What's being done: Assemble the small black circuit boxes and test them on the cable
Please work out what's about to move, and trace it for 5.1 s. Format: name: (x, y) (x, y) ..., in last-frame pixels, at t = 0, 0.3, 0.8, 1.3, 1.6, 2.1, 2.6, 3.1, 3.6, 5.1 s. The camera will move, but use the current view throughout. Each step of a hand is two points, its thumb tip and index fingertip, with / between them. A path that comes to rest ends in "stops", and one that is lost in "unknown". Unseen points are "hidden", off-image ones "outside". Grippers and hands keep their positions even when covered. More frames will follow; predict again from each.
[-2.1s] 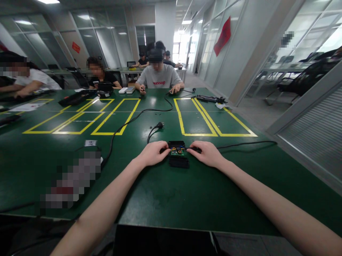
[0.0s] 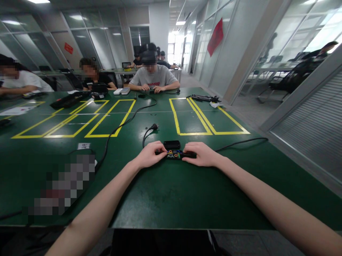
black plastic box lid: (172, 144) (172, 144) (172, 144) (172, 144) (172, 145) (172, 145) (174, 146) (175, 151) (178, 151) (179, 151)
left hand: (166, 153)/(166, 156) (166, 154)/(166, 156) (167, 154)/(165, 158) (171, 162)/(167, 153) (174, 162)/(171, 139) (174, 163)/(172, 138) (173, 162)/(172, 141) (173, 162)/(172, 151) (174, 156)/(172, 152) (175, 157)/(177, 150)
right hand: (182, 158)/(185, 158) (185, 153)/(183, 155) (184, 154)/(188, 157) (183, 147)/(182, 148) (179, 147)/(178, 144) (181, 149)/(177, 141) (181, 148)/(180, 144) (184, 152)/(179, 150) (182, 159)/(179, 151) (178, 160)/(177, 151)

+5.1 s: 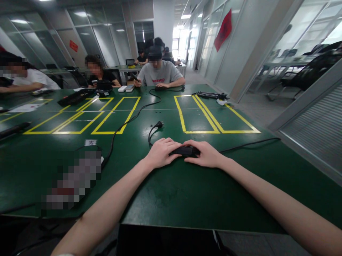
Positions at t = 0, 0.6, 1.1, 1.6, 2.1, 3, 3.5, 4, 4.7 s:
black plastic box base: (185, 154) (182, 155) (186, 158) (209, 127) (234, 126) hidden hidden hidden (234, 130)
black plastic box lid: (185, 149) (183, 151) (186, 154) (209, 124) (234, 123) hidden hidden hidden (238, 128)
left hand: (181, 155)/(183, 148) (181, 157)/(181, 149) (180, 155)/(179, 151) (176, 152)/(179, 149) (177, 153)/(179, 152) stops
right hand: (184, 159)/(182, 149) (182, 157)/(180, 152) (182, 163)/(174, 149) (205, 129)/(205, 120) (228, 126)/(232, 120) unknown

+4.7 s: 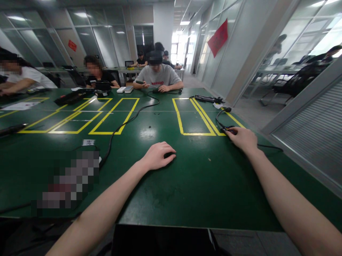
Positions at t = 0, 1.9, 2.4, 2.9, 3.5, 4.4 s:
circuit board with black power cable: hidden hidden (200, 141) (180, 157) (177, 158) (174, 154)
black plastic box base: (230, 133) hidden (196, 146) (174, 176) stops
black plastic box lid: (234, 131) hidden (193, 142) (186, 143) (174, 145) (175, 145)
left hand: (175, 156)/(176, 156) (175, 156)/(176, 156) (176, 157)/(180, 145) (179, 172)/(177, 157) (178, 165)/(174, 157) (169, 151)/(167, 153)

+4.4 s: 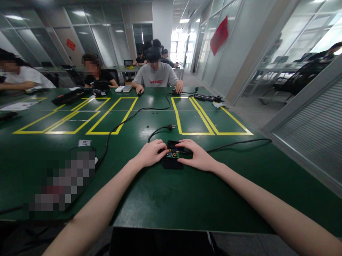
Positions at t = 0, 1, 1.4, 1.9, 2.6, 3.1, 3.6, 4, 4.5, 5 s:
black plastic box base: (172, 164) (174, 163) (173, 160) (172, 160) (173, 157) (173, 158) (173, 158) (173, 158) (172, 157) (174, 156)
black plastic box lid: (173, 144) (173, 144) (173, 144) (173, 144) (173, 144) (173, 146) (172, 146) (173, 147) (173, 152) (175, 151)
left hand: (168, 150)/(166, 153) (174, 170)/(164, 160) (169, 162)/(164, 157) (164, 156)/(163, 159) (166, 152)/(164, 156) (166, 148)/(167, 145) (165, 148)/(166, 143) (165, 148)/(165, 144) (167, 154)/(166, 152) (170, 159)/(172, 150)
right hand: (179, 159)/(174, 147) (186, 155)/(185, 158) (186, 154)/(184, 156) (181, 162)/(185, 160) (180, 150)/(181, 154) (180, 148)/(178, 144) (179, 148)/(178, 143) (180, 150)/(178, 144) (179, 158)/(180, 154) (180, 161)/(175, 152)

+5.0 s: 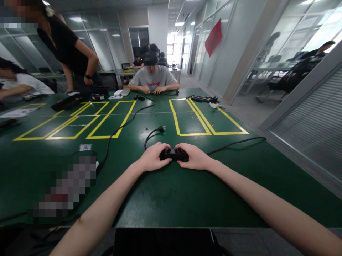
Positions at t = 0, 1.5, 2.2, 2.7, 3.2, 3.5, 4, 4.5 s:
black plastic box base: (174, 157) (177, 156) (208, 123) (217, 128) (223, 130) (224, 129) (225, 130) (225, 132)
black plastic box lid: (174, 153) (177, 152) (207, 120) (217, 126) (223, 127) (224, 126) (226, 127) (231, 127)
left hand: (169, 161)/(171, 152) (174, 159)/(174, 152) (171, 157)/(177, 146) (172, 158)/(176, 151) (172, 159)/(176, 152) stops
right hand: (179, 162)/(175, 154) (177, 159)/(175, 153) (209, 121)/(213, 127) (215, 131)/(219, 128) (220, 131)/(223, 128) (220, 130)/(224, 128) (224, 128)/(226, 128) (222, 129)/(229, 128)

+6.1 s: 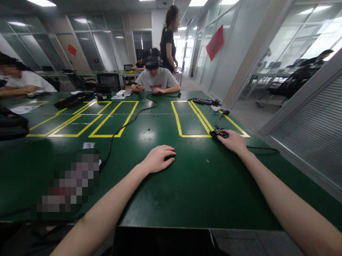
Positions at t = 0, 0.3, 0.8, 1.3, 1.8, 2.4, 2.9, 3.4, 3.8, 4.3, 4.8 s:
circuit board with black power cable: hidden (184, 159) (181, 157) (178, 159) (171, 157) (170, 156) (172, 162) (173, 160) (172, 160) (172, 159) (171, 157)
black plastic box base: hidden (178, 162) (175, 168) (175, 168) (175, 168) (175, 168) (174, 164) (174, 162) stops
black plastic box lid: hidden (171, 155) (173, 153) (170, 150) stops
left hand: (174, 159)/(177, 156) (179, 163)/(177, 151) (178, 171)/(178, 151) (170, 158)/(169, 156) (163, 157)/(162, 157) (163, 157)/(166, 153) (162, 160)/(163, 160) (164, 160)/(165, 161) (164, 160)/(165, 160) (163, 160)/(164, 162) (161, 157)/(160, 158)

